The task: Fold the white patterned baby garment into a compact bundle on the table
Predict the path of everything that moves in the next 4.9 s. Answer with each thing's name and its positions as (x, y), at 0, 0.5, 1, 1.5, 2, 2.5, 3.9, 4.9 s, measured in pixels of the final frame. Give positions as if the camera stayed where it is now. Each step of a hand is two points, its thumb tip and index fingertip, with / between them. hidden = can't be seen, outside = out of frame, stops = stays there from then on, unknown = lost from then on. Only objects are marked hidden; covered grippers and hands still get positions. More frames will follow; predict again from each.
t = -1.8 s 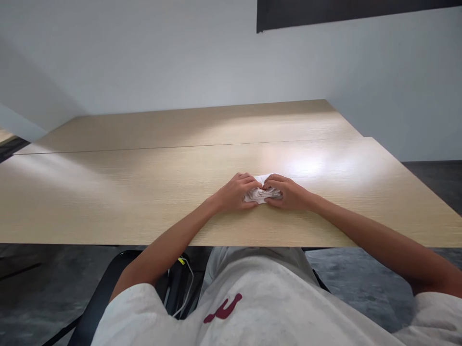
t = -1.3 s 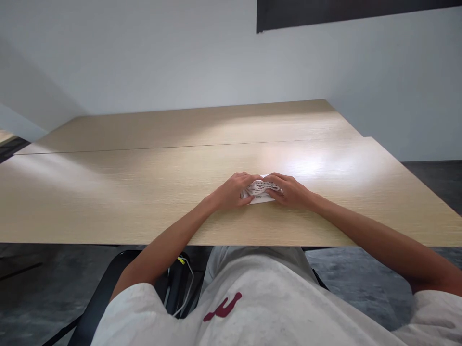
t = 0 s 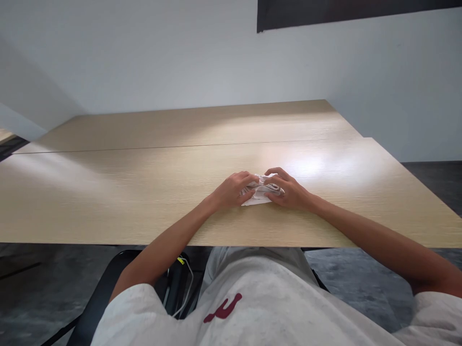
right hand: (268, 193)/(264, 184) (270, 190)/(265, 192) (267, 194)/(263, 189) (267, 192)/(264, 185) (268, 189)/(266, 186) (268, 192)/(268, 190) (267, 195)/(261, 191) (268, 197)/(262, 197)

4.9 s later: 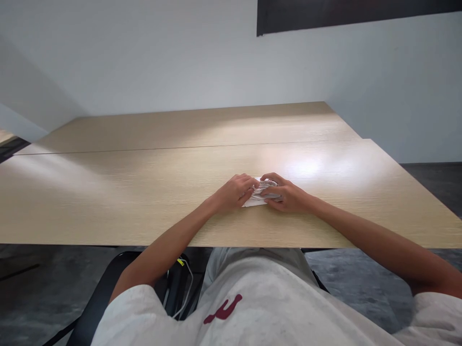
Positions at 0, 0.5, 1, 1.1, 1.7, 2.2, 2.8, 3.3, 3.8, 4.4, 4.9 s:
left hand: (254, 190)/(258, 190) (255, 193)/(258, 190) (257, 194)/(258, 189) (257, 192)/(258, 189) (254, 190)/(261, 184) (255, 205)/(265, 181) (247, 211)/(263, 173) (243, 204)/(265, 175) (249, 200)/(263, 177) stops
right hand: (268, 198)/(262, 198) (268, 197)/(260, 197) (267, 197)/(259, 196) (266, 198)/(258, 196) (267, 194)/(261, 193) (273, 190)/(268, 195) (274, 187)/(265, 189) (268, 198)/(265, 197) (266, 206)/(264, 199) (266, 203)/(264, 199) (266, 203)/(261, 195)

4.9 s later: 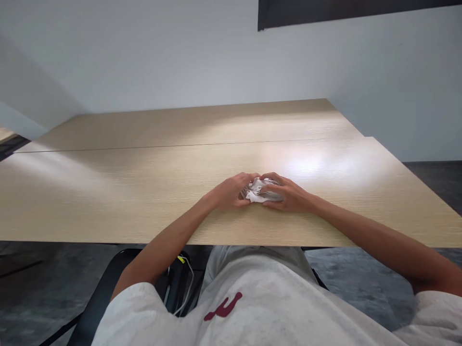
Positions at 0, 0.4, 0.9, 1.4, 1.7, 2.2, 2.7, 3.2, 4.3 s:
white patterned baby pants: (259, 190) (261, 191) (263, 188) (261, 179) (255, 181) (257, 196) (258, 198) (258, 198) (254, 196)
left hand: (252, 200)/(261, 177) (249, 199)/(259, 189) (252, 192)/(259, 188) (255, 193)/(254, 186) (257, 204)/(266, 193) (255, 193)/(264, 176) (257, 195)/(261, 181) (259, 196)/(269, 167) (257, 193)/(269, 165)
right hand: (266, 202)/(262, 193) (266, 203)/(264, 190) (268, 197)/(263, 183) (278, 177)/(276, 170) (275, 184)/(271, 185) (267, 198)/(260, 195) (265, 201)/(255, 182) (256, 191)/(245, 167) (252, 192)/(239, 171)

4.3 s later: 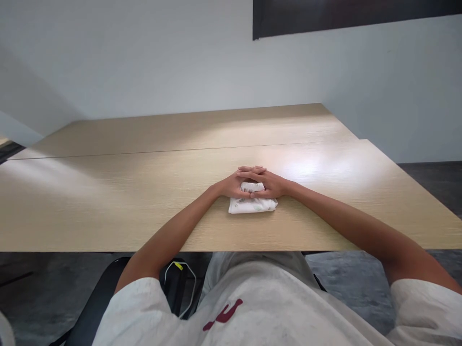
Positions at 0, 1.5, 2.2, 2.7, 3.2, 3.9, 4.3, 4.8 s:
white patterned baby pants: (253, 200) (255, 190) (266, 252) (271, 265) (278, 187) (270, 173) (250, 184) (250, 183)
left hand: (256, 197)/(267, 169) (249, 185)/(244, 182) (259, 258)/(258, 229) (279, 194)/(246, 186) (235, 79)/(227, 76) (310, 262)/(328, 230) (214, 214)/(224, 199) (206, 220)/(214, 211)
right hand: (250, 196)/(237, 175) (262, 184)/(259, 178) (294, 215)/(289, 226) unknown

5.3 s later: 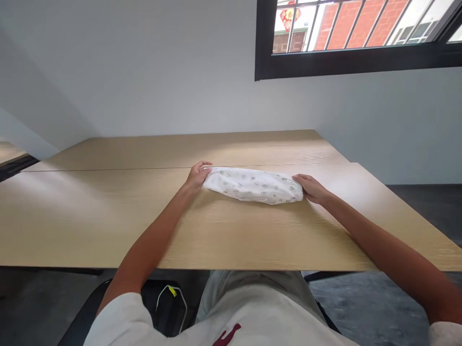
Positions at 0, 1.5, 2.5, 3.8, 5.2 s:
white patterned baby pants: (253, 185) (256, 196) (257, 197) (253, 195) (253, 237)
left hand: (214, 172)/(213, 167) (252, 210)/(253, 192) (247, 208)/(245, 212) (223, 194)/(217, 186) (224, 274)/(245, 273)
right hand: (288, 177)/(293, 181) (271, 214)/(265, 192) (281, 207)/(281, 207) (276, 187)/(281, 176) (258, 275)/(250, 277)

